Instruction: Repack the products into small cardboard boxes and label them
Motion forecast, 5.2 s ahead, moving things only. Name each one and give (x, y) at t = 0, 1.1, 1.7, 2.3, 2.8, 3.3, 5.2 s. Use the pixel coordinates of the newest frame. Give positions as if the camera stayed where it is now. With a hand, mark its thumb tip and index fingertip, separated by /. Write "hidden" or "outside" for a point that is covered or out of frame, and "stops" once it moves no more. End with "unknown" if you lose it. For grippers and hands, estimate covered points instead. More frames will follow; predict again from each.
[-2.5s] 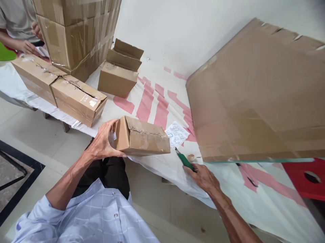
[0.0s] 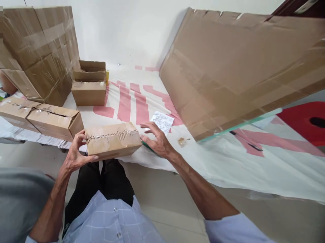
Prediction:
small taped cardboard box: (113, 141) (111, 144) (112, 145) (115, 142) (117, 140) (125, 137) (119, 139)
green can: hidden (113, 144) (110, 144) (109, 144) (111, 142) (118, 138) (99, 81)
left hand: (97, 157)/(86, 141) (97, 162)/(85, 127) (97, 161)/(85, 126) (99, 161)/(86, 125) (102, 158)/(91, 123) (104, 158)/(93, 117) (91, 103)/(67, 73)
right hand: (141, 136)/(138, 126) (129, 160)/(129, 161) (115, 149)/(109, 140) (113, 150)/(108, 140) (115, 149)/(109, 142) (120, 146)/(111, 131) (120, 78)/(98, 79)

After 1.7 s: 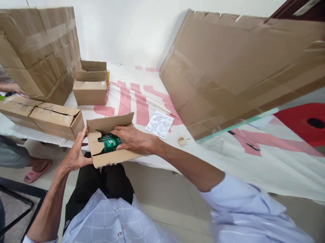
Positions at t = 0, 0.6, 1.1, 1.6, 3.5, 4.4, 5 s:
small taped cardboard box: (113, 143) (115, 140) (118, 138) (125, 135) (119, 138) stops
green can: (111, 142) (110, 143) (111, 141) (119, 137) (101, 79) (97, 54) (114, 40)
left hand: (98, 159)/(86, 124) (100, 158)/(87, 123) (102, 156)/(93, 122) (105, 155)/(95, 115) (93, 101)/(70, 71) unknown
right hand: (115, 148)/(110, 138) (114, 148)/(108, 138) (116, 148)/(109, 140) (121, 144)/(112, 129) (122, 76)/(101, 78) (98, 70)/(97, 61) (116, 102)/(122, 32)

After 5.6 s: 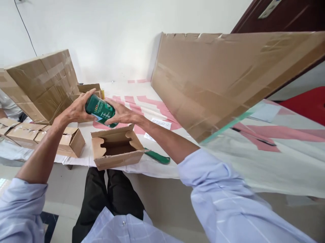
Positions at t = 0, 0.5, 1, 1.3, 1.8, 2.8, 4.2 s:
small taped cardboard box: (118, 148) (121, 148) (102, 128) (99, 127) (90, 110) (90, 100) (86, 109)
small taped cardboard box: (65, 140) (65, 140) (65, 140) (65, 140) (65, 140) (65, 140) (102, 149)
green can: (101, 110) (93, 120) (82, 120) hidden hidden hidden hidden
open small cardboard box: (90, 103) (90, 103) (90, 103) (90, 103) (86, 93) (93, 87) (82, 96)
open small cardboard box: (89, 88) (89, 88) (89, 88) (89, 88) (96, 85) (102, 80) (91, 94)
left hand: (97, 119)/(97, 92) (89, 126)/(86, 112) (84, 110)/(82, 106) (113, 142)/(106, 137) (102, 116)/(96, 115) (107, 112)/(102, 107) (89, 161)/(83, 135)
right hand: (105, 124)/(99, 105) (127, 143)/(120, 137) (109, 114)/(108, 116) (102, 112)/(102, 108) (152, 142)/(149, 139) (163, 160)/(161, 158) (155, 155)/(155, 150)

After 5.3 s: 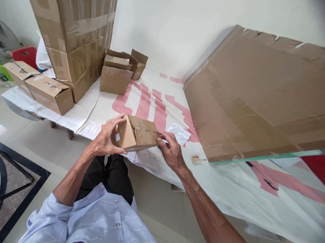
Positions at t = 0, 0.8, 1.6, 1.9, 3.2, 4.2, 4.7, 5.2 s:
small taped cardboard box: (136, 133) (143, 133) (148, 130) (149, 131) (150, 131) (154, 133) (152, 134) (153, 135)
small white label sticker: (118, 137) (118, 137) hidden hidden hidden (145, 144) (147, 144) (141, 141)
left hand: (128, 155)/(128, 120) (149, 163)/(149, 123) (149, 153)/(151, 123) (147, 151)/(152, 124) (143, 149)/(150, 125) (145, 148)/(151, 125) (147, 153)/(153, 125) (143, 156)/(150, 123)
right hand: (158, 139)/(155, 133) (147, 138)/(140, 131) (148, 139)/(140, 137) (146, 137)/(141, 137) (148, 137)/(142, 140) (151, 142)/(142, 144) (154, 141)/(150, 144) (157, 127)/(153, 117)

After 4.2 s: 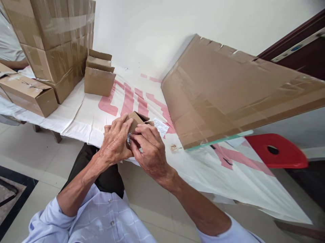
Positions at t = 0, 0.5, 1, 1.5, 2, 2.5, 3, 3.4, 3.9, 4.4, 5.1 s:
small taped cardboard box: (136, 128) (134, 129) (135, 131) (130, 132) stops
small white label sticker: (129, 139) (131, 139) (126, 137) (122, 137) (122, 137) (121, 136) (123, 137) stops
left hand: (130, 144)/(134, 122) (132, 148)/(135, 121) (129, 151)/(133, 120) (124, 140)/(127, 123) (122, 139)/(126, 128) (120, 138)/(126, 127) (126, 152)/(130, 121) (128, 150)/(134, 121) stops
right hand: (134, 137)/(127, 140) (137, 136)/(134, 139) (138, 123)/(134, 114) (134, 125)/(128, 116) (134, 125)/(128, 117) (134, 125)/(128, 117) (134, 128)/(127, 122) (132, 133)/(129, 137) (130, 130)/(130, 138) (131, 132)/(126, 139) (130, 133)/(125, 140)

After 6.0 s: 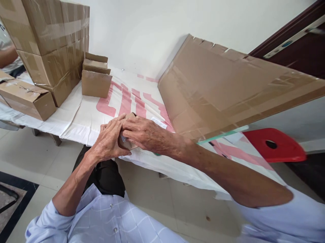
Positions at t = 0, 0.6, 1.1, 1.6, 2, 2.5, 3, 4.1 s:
small taped cardboard box: (126, 132) (126, 133) (112, 131) (110, 132) stops
small white label sticker: (123, 138) (123, 140) (154, 125) (159, 134) (167, 132) (162, 133) (157, 132) (150, 131)
left hand: (126, 151)/(132, 122) (125, 150)/(131, 123) (101, 145)/(91, 117) (101, 142)/(89, 117) stops
right hand: (125, 134)/(123, 140) (122, 130)/(119, 138) (153, 120)/(153, 125) (160, 135)/(159, 137) (168, 133)/(165, 135) (162, 133)/(159, 135) (157, 132)/(155, 134) (151, 132)/(148, 134)

